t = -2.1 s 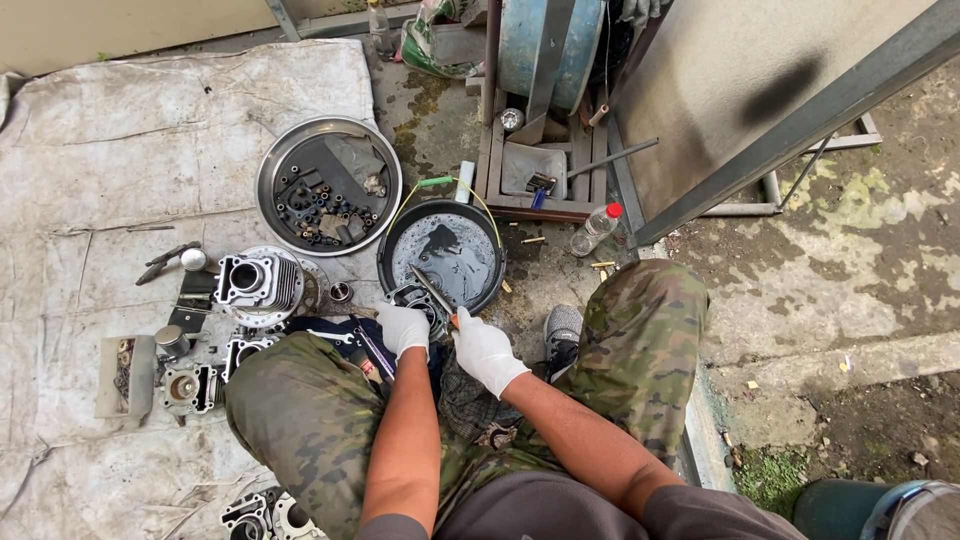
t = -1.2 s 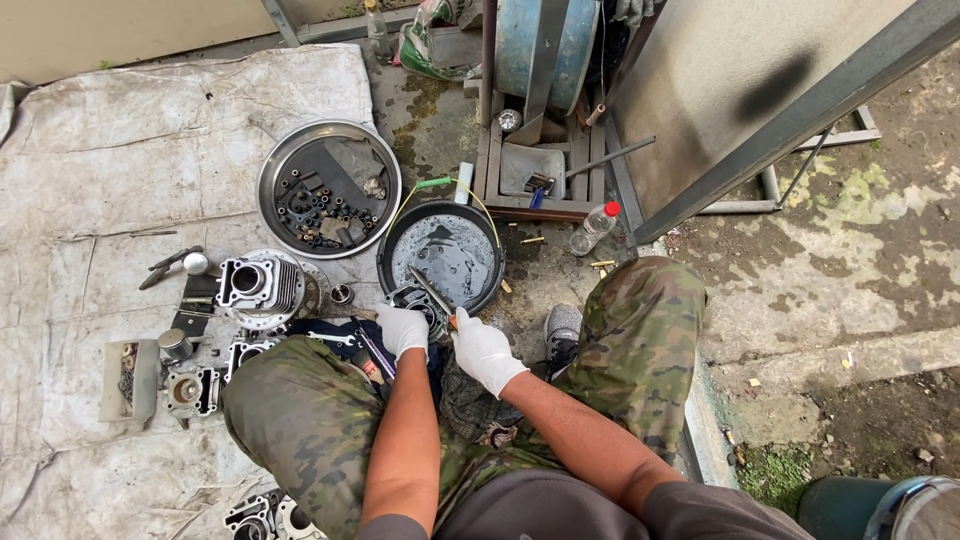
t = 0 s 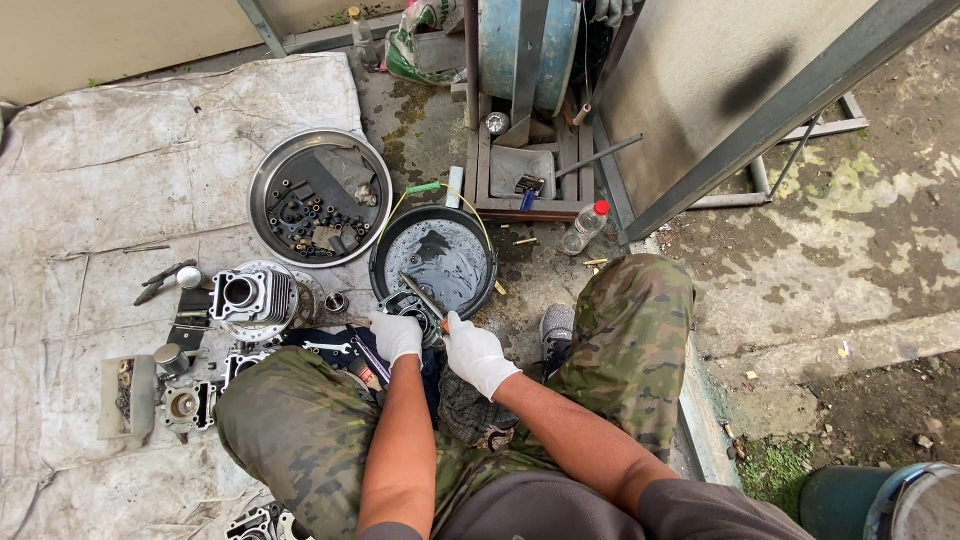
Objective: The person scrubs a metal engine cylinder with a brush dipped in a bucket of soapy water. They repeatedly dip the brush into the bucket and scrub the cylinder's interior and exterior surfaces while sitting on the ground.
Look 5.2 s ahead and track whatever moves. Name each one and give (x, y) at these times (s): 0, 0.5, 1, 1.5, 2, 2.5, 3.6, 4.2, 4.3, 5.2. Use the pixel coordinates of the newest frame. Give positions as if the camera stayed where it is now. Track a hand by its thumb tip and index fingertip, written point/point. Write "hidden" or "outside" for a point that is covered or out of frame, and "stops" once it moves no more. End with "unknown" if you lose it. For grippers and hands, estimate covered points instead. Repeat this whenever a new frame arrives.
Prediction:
wire brush with orange handle: (427, 303) (427, 302) (428, 303) (427, 302) (428, 305) (448, 286) (448, 307) (466, 282) (464, 283) (443, 295)
right hand: (445, 339)/(453, 316) (445, 339)/(453, 315) (447, 339)/(453, 316) (445, 340)/(453, 315) (447, 339)/(453, 315) (458, 316)/(464, 304) (456, 328)/(464, 325) (473, 306)/(478, 303) (472, 304)/(476, 301) (458, 322)/(465, 306)

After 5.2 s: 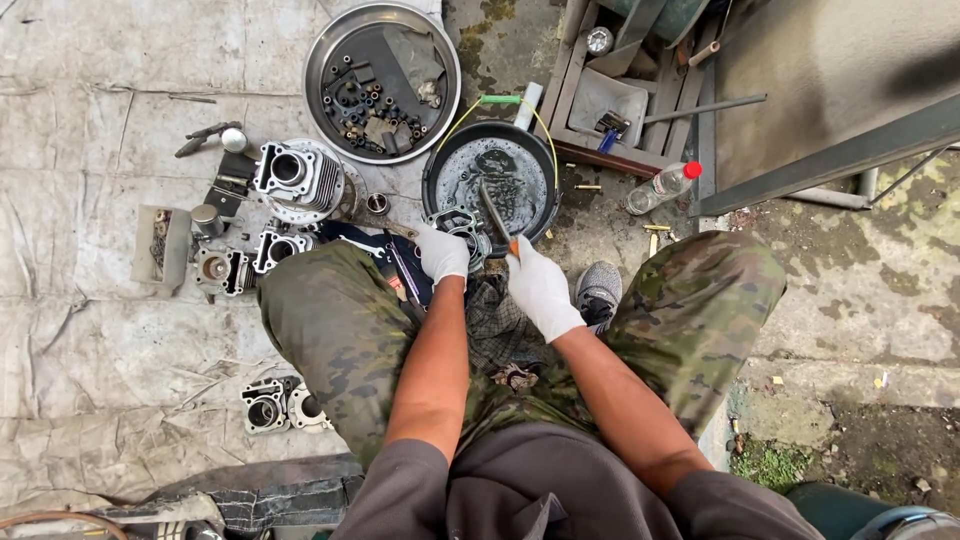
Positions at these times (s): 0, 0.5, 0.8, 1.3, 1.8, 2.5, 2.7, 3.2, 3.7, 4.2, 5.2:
wire brush with orange handle: (499, 225) (489, 237) (496, 242) (494, 227) (491, 236) (497, 235) (494, 233) (495, 235) (484, 230) (476, 230) (513, 230)
right hand: (510, 257)/(518, 241) (501, 275)/(512, 258) (510, 272)/(514, 260) (504, 254)/(507, 252) (503, 267)/(510, 254) (506, 262)/(512, 252) (504, 266)/(513, 252) (509, 258)/(514, 253) (500, 277)/(500, 265) (490, 269)/(494, 252) (533, 244)/(523, 249)

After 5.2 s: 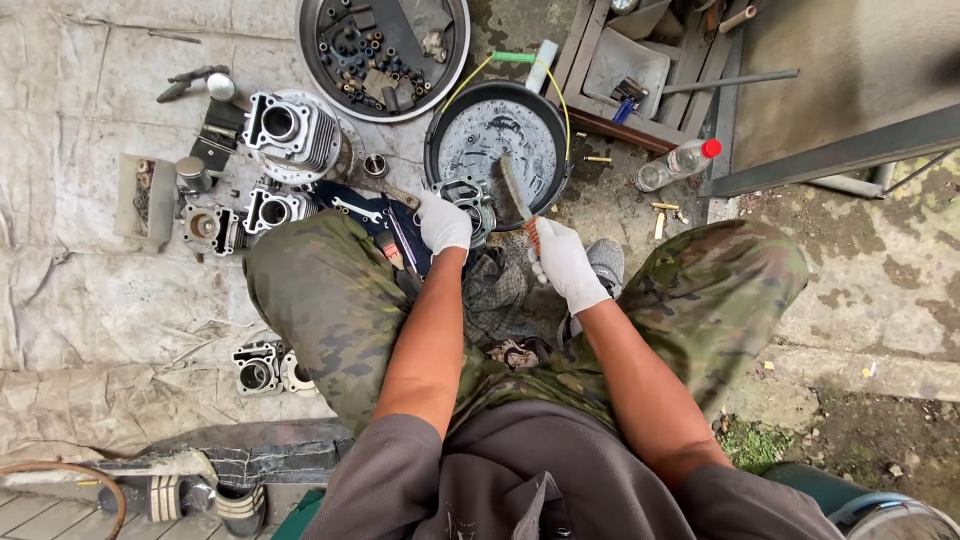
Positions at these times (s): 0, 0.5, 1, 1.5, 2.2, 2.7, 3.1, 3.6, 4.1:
wire brush with orange handle: (519, 202) (505, 200) (498, 210) (505, 202) (512, 203) (505, 208) (500, 205) (502, 221) (508, 196)
right hand: (539, 219)/(528, 223) (520, 230)/(526, 219) (509, 247)/(517, 230) (515, 238)/(525, 222) (534, 231)/(533, 231) (516, 246)/(526, 229) (507, 244)/(519, 226) (513, 265)/(524, 247) (523, 221)/(518, 223)

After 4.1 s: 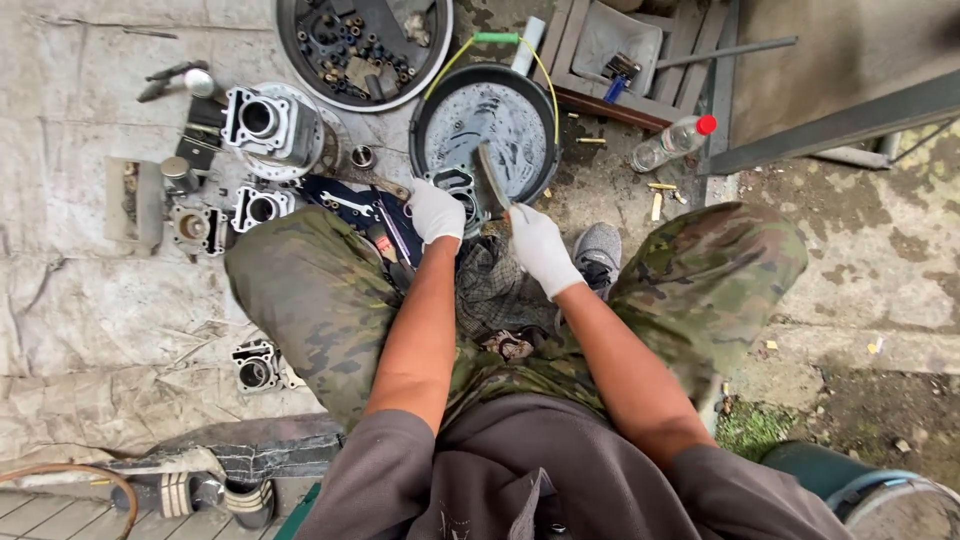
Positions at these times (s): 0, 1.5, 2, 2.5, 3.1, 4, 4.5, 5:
wire brush with orange handle: (495, 183) (482, 203) (479, 195) (471, 180) (520, 163) (500, 186) (482, 206) (502, 224)
right hand: (511, 208)/(507, 210) (490, 251)/(496, 231) (489, 250)/(492, 235) (476, 230)/(485, 216) (522, 194)/(529, 193) (512, 226)/(521, 213) (493, 254)/(505, 228) (508, 253)/(511, 250)

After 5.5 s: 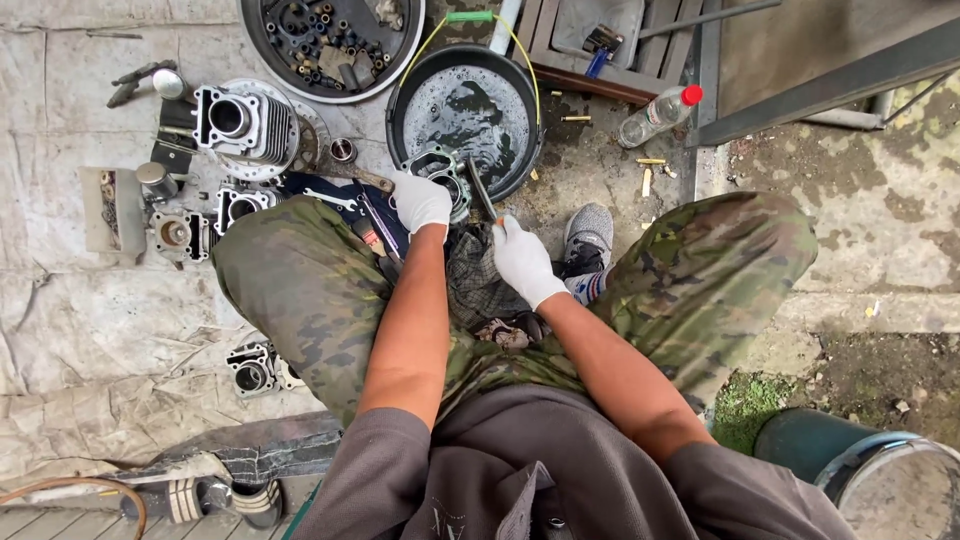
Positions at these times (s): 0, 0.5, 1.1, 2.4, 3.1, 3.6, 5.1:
wire brush with orange handle: (483, 195) (499, 172) (499, 151) (466, 193) (466, 179) (457, 162) (474, 190)
metal engine cylinder with green gasket: (438, 181) (439, 179) (436, 182) (420, 185) stops
left hand: (434, 190)/(397, 180) (442, 187)/(396, 180) (426, 191)/(396, 183) (413, 196)/(387, 193) (408, 194)/(385, 194) stops
right hand: (495, 228)/(501, 225) (500, 204)/(510, 199) (508, 174)/(506, 178) (479, 218)/(482, 218) (483, 204)/(483, 207) (468, 188)/(473, 189) (493, 212)/(497, 211)

